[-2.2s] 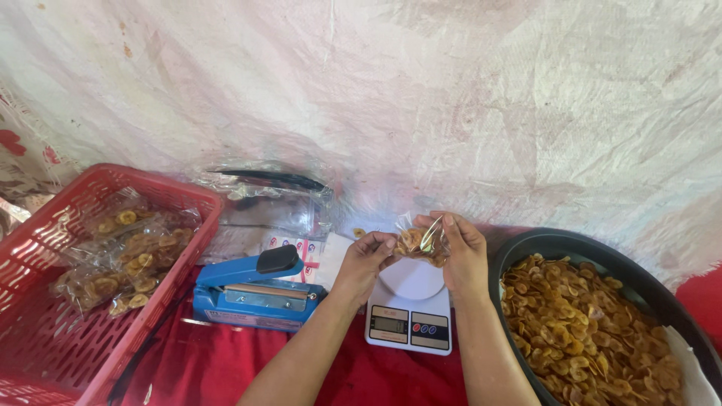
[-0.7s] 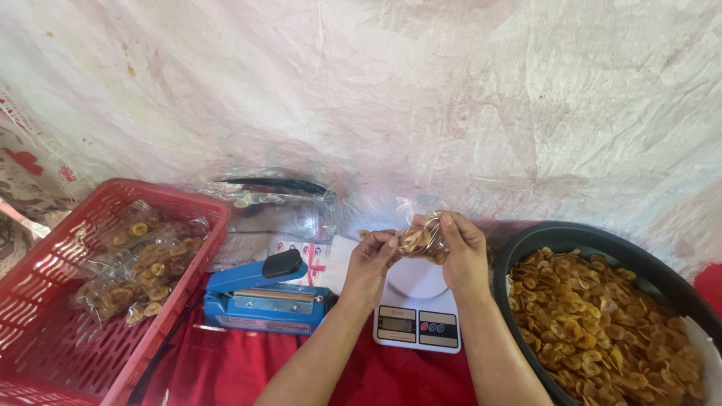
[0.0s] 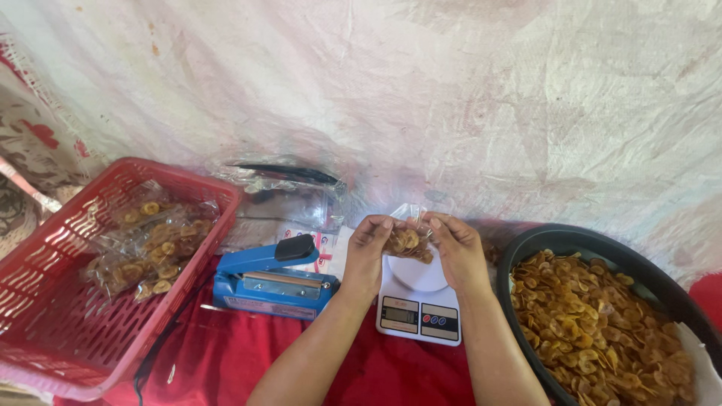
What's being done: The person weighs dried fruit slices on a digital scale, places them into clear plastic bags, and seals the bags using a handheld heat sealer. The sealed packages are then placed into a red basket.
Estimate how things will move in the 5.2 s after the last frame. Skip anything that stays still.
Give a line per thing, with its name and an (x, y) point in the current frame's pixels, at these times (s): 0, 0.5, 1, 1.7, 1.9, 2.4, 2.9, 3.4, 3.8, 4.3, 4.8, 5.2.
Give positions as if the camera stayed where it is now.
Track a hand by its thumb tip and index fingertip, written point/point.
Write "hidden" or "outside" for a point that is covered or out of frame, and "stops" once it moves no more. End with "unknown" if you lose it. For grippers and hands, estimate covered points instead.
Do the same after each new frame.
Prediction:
clear bag of dried fruit slices: (408, 237) (403, 241) (304, 272) (277, 268) (270, 264) (267, 276) (271, 276) (263, 276) (266, 276) (267, 274) (271, 273) (273, 273)
left hand: (388, 223)/(393, 224) (377, 228)/(385, 227) (289, 301)/(288, 280) (279, 296)/(270, 276) (281, 295)/(264, 274) (272, 291)/(256, 276) (277, 291)/(254, 277) (281, 295)/(250, 278) (279, 297)/(245, 279) (288, 295)/(248, 276) stops
right hand: (435, 223)/(424, 217) (428, 219)/(415, 218) (302, 251)/(298, 242) (302, 292)/(280, 286) (301, 287)/(279, 279) (302, 299)/(281, 282) (300, 278)/(282, 260) (279, 285)/(255, 264) (287, 279)/(264, 262) (299, 288)/(276, 264) (311, 299)/(288, 279) (331, 248)/(317, 226)

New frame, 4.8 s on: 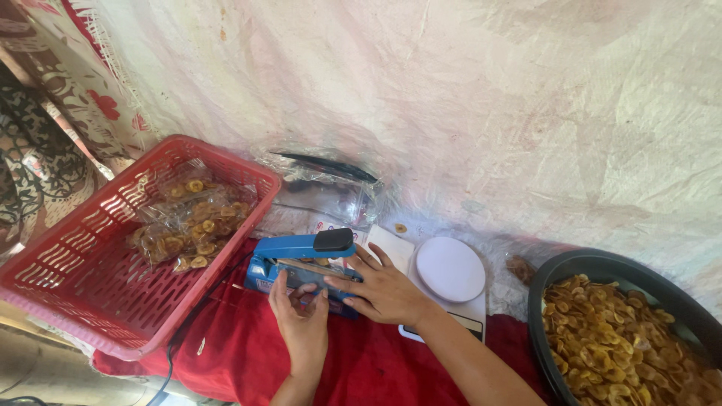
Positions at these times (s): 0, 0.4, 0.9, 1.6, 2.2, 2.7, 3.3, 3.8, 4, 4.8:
clear bag of dried fruit slices: (309, 270) (310, 270) (315, 247) (315, 247) (315, 246) (312, 249) (313, 273) (316, 249) stops
left hand: (324, 295)/(286, 269) (325, 295)/(286, 270) (322, 296)/(284, 270) (319, 295)/(293, 270) (321, 296)/(290, 272) (320, 296)/(289, 273) (322, 290)/(292, 270) (323, 290)/(289, 272) (322, 291)/(287, 271) (310, 284)/(316, 291)
right hand: (347, 302)/(326, 278) (378, 254)/(367, 230) (352, 278)/(341, 261) (352, 279)/(342, 265) (354, 284)/(343, 266) (352, 281)/(341, 264) (344, 265)/(328, 251) (348, 283)/(338, 264) (349, 286)/(339, 266) (351, 287)/(342, 271)

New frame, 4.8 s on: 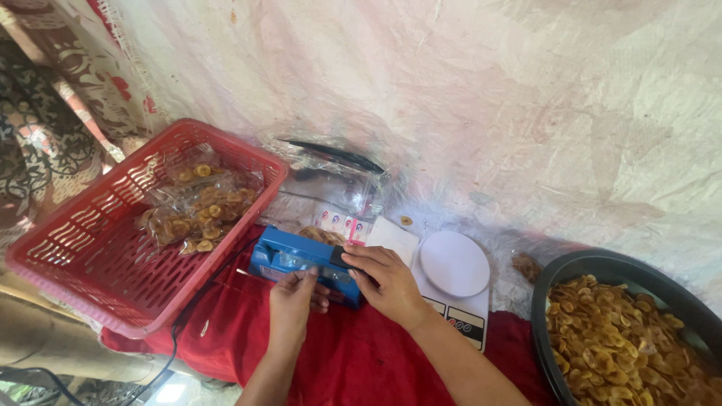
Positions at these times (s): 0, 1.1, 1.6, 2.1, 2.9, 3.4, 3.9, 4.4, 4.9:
clear bag of dried fruit slices: (320, 237) (323, 260) (428, 278) (465, 270) (443, 268) (447, 275) (454, 253) (440, 258) (442, 259)
left hand: (312, 270)/(318, 278) (322, 262)/(329, 268) (418, 257)/(419, 267) (460, 270)/(452, 256) (434, 259)/(432, 260) (437, 268)/(439, 269) (435, 253)/(437, 249) (439, 262)/(437, 253) (440, 261)/(441, 257)
right hand: (352, 273)/(344, 258) (353, 252)/(348, 221) (433, 269)/(427, 253) (491, 246)/(479, 242) (494, 246)/(485, 248) (487, 252)/(481, 255) (438, 270)/(439, 251) (440, 267)/(434, 254) (444, 269)/(437, 257)

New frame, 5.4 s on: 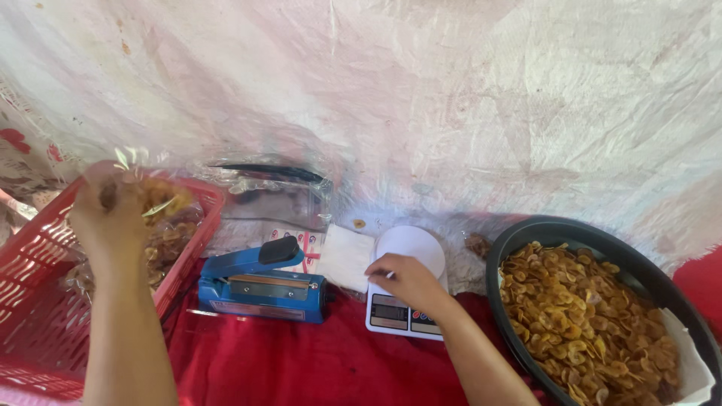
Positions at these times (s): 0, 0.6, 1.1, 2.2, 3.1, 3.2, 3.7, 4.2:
clear bag of dried fruit slices: (156, 194) (162, 213) stops
small clear plastic bag: hidden (369, 264) (372, 258) (425, 250) (438, 246) (443, 245) (443, 246) (442, 266)
dried fruit slice: hidden hidden hidden hidden hidden hidden (523, 244) (447, 252)
left hand: (137, 171)/(126, 180) (368, 285)/(380, 264) (384, 271)/(360, 233) (425, 246)/(416, 249) (428, 241)/(435, 236) (433, 242)/(438, 238) (433, 248)/(445, 235) (440, 269)/(450, 247)
right hand: (374, 280)/(370, 274) (347, 291)/(344, 271) (389, 259)/(381, 254) (438, 235)/(445, 226) (543, 260)/(531, 260) (533, 265)/(523, 258) (530, 246)/(528, 247) (458, 253)/(456, 247)

